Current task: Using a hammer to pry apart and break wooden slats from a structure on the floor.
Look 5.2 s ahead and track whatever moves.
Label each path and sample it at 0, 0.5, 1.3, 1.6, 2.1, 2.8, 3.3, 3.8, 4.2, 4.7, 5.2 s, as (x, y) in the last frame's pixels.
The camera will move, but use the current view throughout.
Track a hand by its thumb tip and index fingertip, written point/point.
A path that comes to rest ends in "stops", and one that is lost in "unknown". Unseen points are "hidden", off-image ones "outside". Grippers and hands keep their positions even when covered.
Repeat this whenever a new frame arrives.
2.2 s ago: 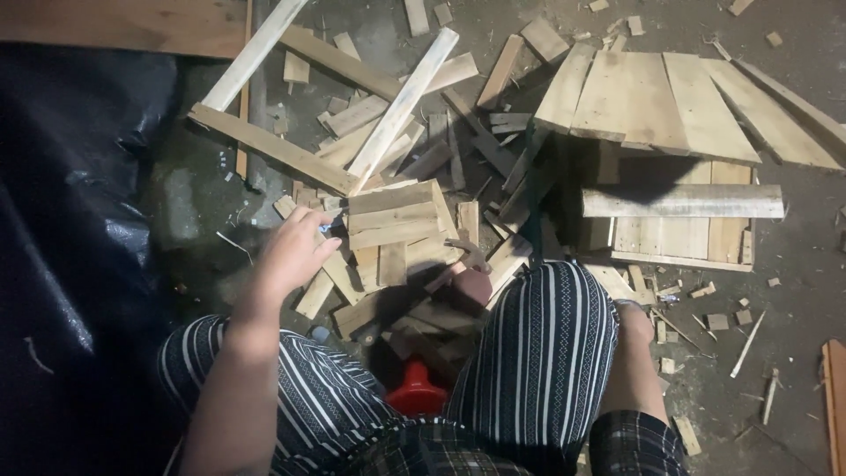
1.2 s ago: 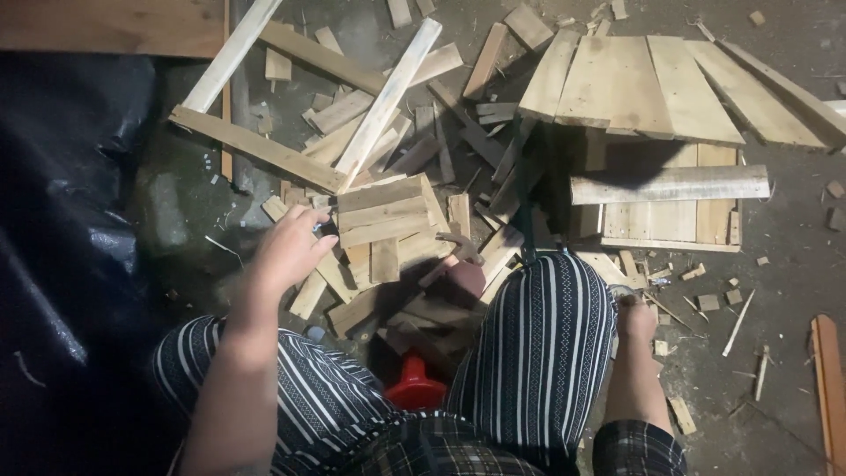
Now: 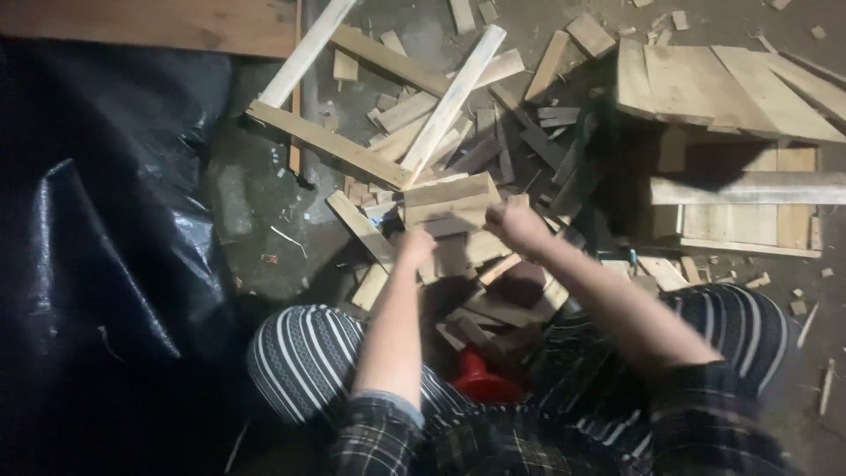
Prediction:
claw hammer with wooden handle: (505, 264) (505, 264) (505, 264) (505, 264) (509, 268) (519, 263) (486, 232) (470, 226) (465, 230) (461, 232) (458, 234)
left hand: (424, 246)/(427, 248) (440, 241)/(438, 236) (448, 239)/(442, 235) (446, 237)/(444, 235) (447, 231)/(445, 237) (445, 229)/(444, 233) (440, 229)/(440, 232) (437, 224)/(444, 230) (442, 228)/(443, 228) (445, 229)/(443, 231) (419, 210)/(424, 219)
right hand: (488, 228)/(491, 225) (458, 234)/(461, 231) (450, 233)/(455, 231) (447, 232)/(453, 230) (485, 282)/(495, 290) (498, 282)/(504, 289) (476, 277)/(475, 281) (477, 272)/(483, 256) (475, 272)/(482, 253) (473, 277)/(478, 260) (469, 269)/(477, 264)

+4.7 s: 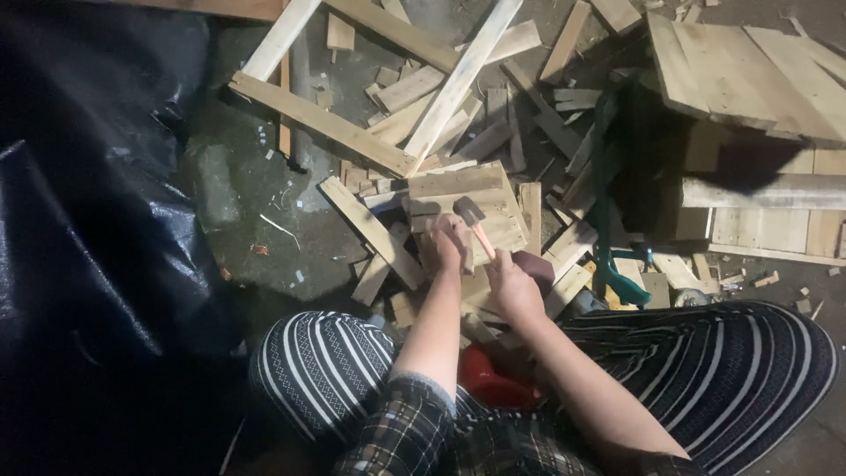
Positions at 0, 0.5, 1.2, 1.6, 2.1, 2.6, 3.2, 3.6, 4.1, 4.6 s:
left hand: (462, 229)/(460, 232) (431, 207)/(433, 214) (448, 244)/(436, 240) (465, 257)/(439, 244) (469, 261)/(440, 241) (410, 222)/(394, 224) (405, 214)/(401, 215) (408, 215)/(404, 215) (405, 219)/(399, 218) (433, 234)/(411, 224)
right hand: (491, 280)/(496, 262) (487, 272)/(493, 266) (488, 272)/(494, 264) (486, 270)/(493, 261) (484, 268)/(492, 259) (486, 273)/(497, 262) (493, 275)/(499, 267) (486, 270)/(492, 261) (486, 269)/(491, 263) (488, 264)/(497, 258)

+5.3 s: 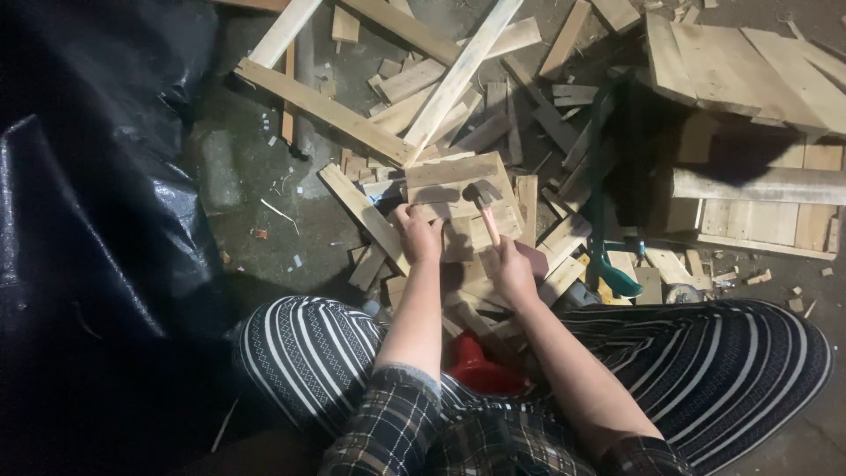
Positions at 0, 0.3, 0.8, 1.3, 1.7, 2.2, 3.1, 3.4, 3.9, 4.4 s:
left hand: (443, 222)/(416, 209) (429, 200)/(401, 193) (444, 217)/(413, 199) (432, 213)/(412, 206) (435, 228)/(425, 214) (447, 220)/(427, 207) (436, 210)/(412, 202) (417, 200)/(411, 203) (417, 200)/(414, 202) (417, 207)/(412, 206)

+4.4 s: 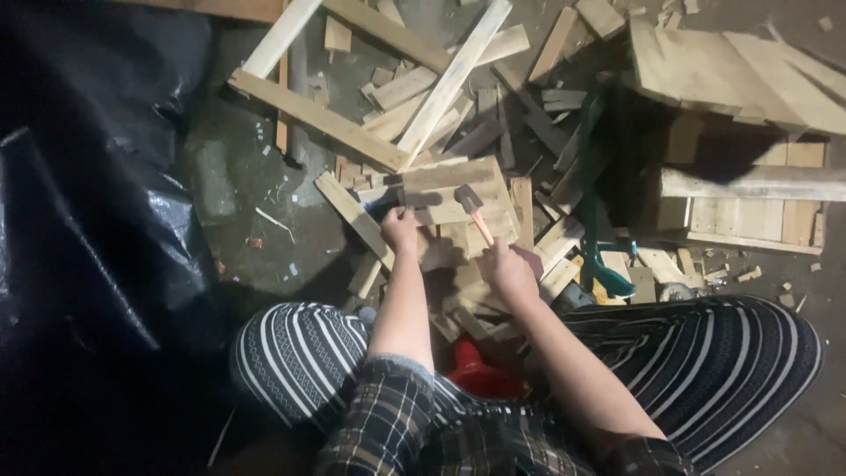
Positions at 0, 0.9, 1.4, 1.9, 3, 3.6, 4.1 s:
left hand: (410, 210)/(405, 210) (426, 210)/(415, 202) (454, 217)/(450, 204) (413, 210)/(409, 213) (412, 203)/(410, 207) (410, 204)/(405, 207) (439, 222)/(432, 206)

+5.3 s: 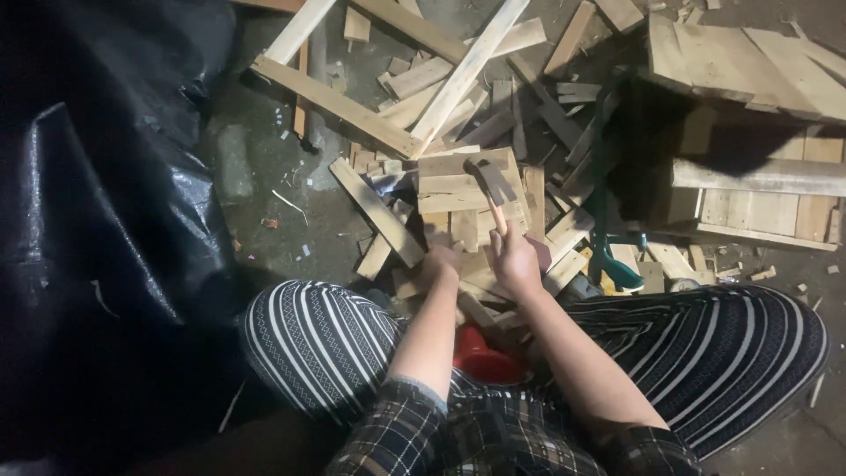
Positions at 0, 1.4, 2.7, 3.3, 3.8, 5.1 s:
claw hammer with wooden handle: (496, 205) (501, 204) (535, 211) (534, 211) (492, 212) (494, 204)
left hand: (448, 250)/(453, 259) (452, 218)/(441, 214) (477, 236)/(467, 215) (481, 238)/(469, 213) (464, 221)/(458, 217) (467, 239)/(464, 230)
right hand: (490, 229)/(501, 237) (500, 232)/(504, 243) (516, 231)/(525, 234) (516, 237)/(522, 245) (486, 234)/(496, 242) (485, 231)/(495, 234)

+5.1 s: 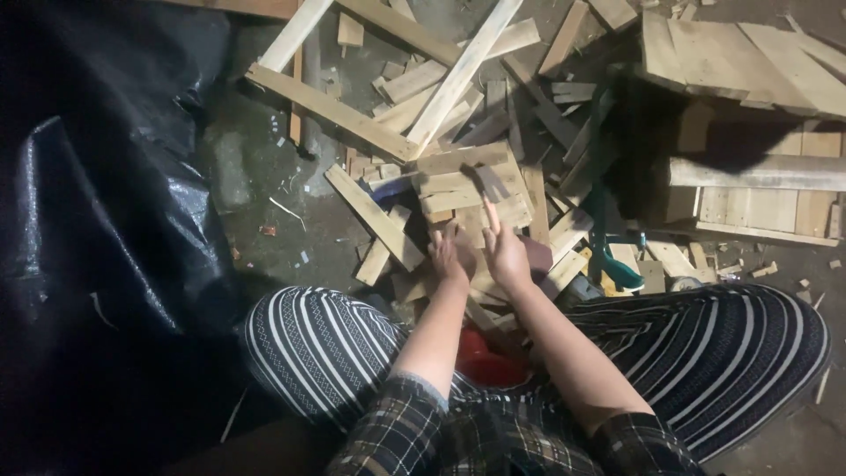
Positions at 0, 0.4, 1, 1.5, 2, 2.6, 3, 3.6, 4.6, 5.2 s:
claw hammer with wooden handle: (492, 204) (494, 207) (500, 207) (500, 207) (485, 217) (513, 200) (506, 200) (507, 200) (508, 200) (555, 179)
small wooden slat box: (472, 193) (474, 194) (476, 192) (476, 193) (476, 195) (480, 187) (480, 188) (484, 184) (488, 181) (482, 185)
left hand: (466, 239)/(462, 230) (468, 251)/(465, 226) (462, 249)/(464, 231) (460, 239)/(462, 230) (470, 244)/(464, 234) (457, 234)/(459, 220) (468, 240)/(473, 225) (457, 228)/(457, 216) (454, 209)/(445, 212) (497, 240)/(461, 216)
right hand: (482, 230)/(493, 234) (491, 240)/(502, 244) (491, 230)/(501, 234) (492, 233)/(503, 243) (487, 243)/(497, 248) (501, 223)/(511, 219) (499, 227)/(507, 234) (494, 225)/(508, 232) (500, 224)/(509, 233) (528, 203)/(533, 201)

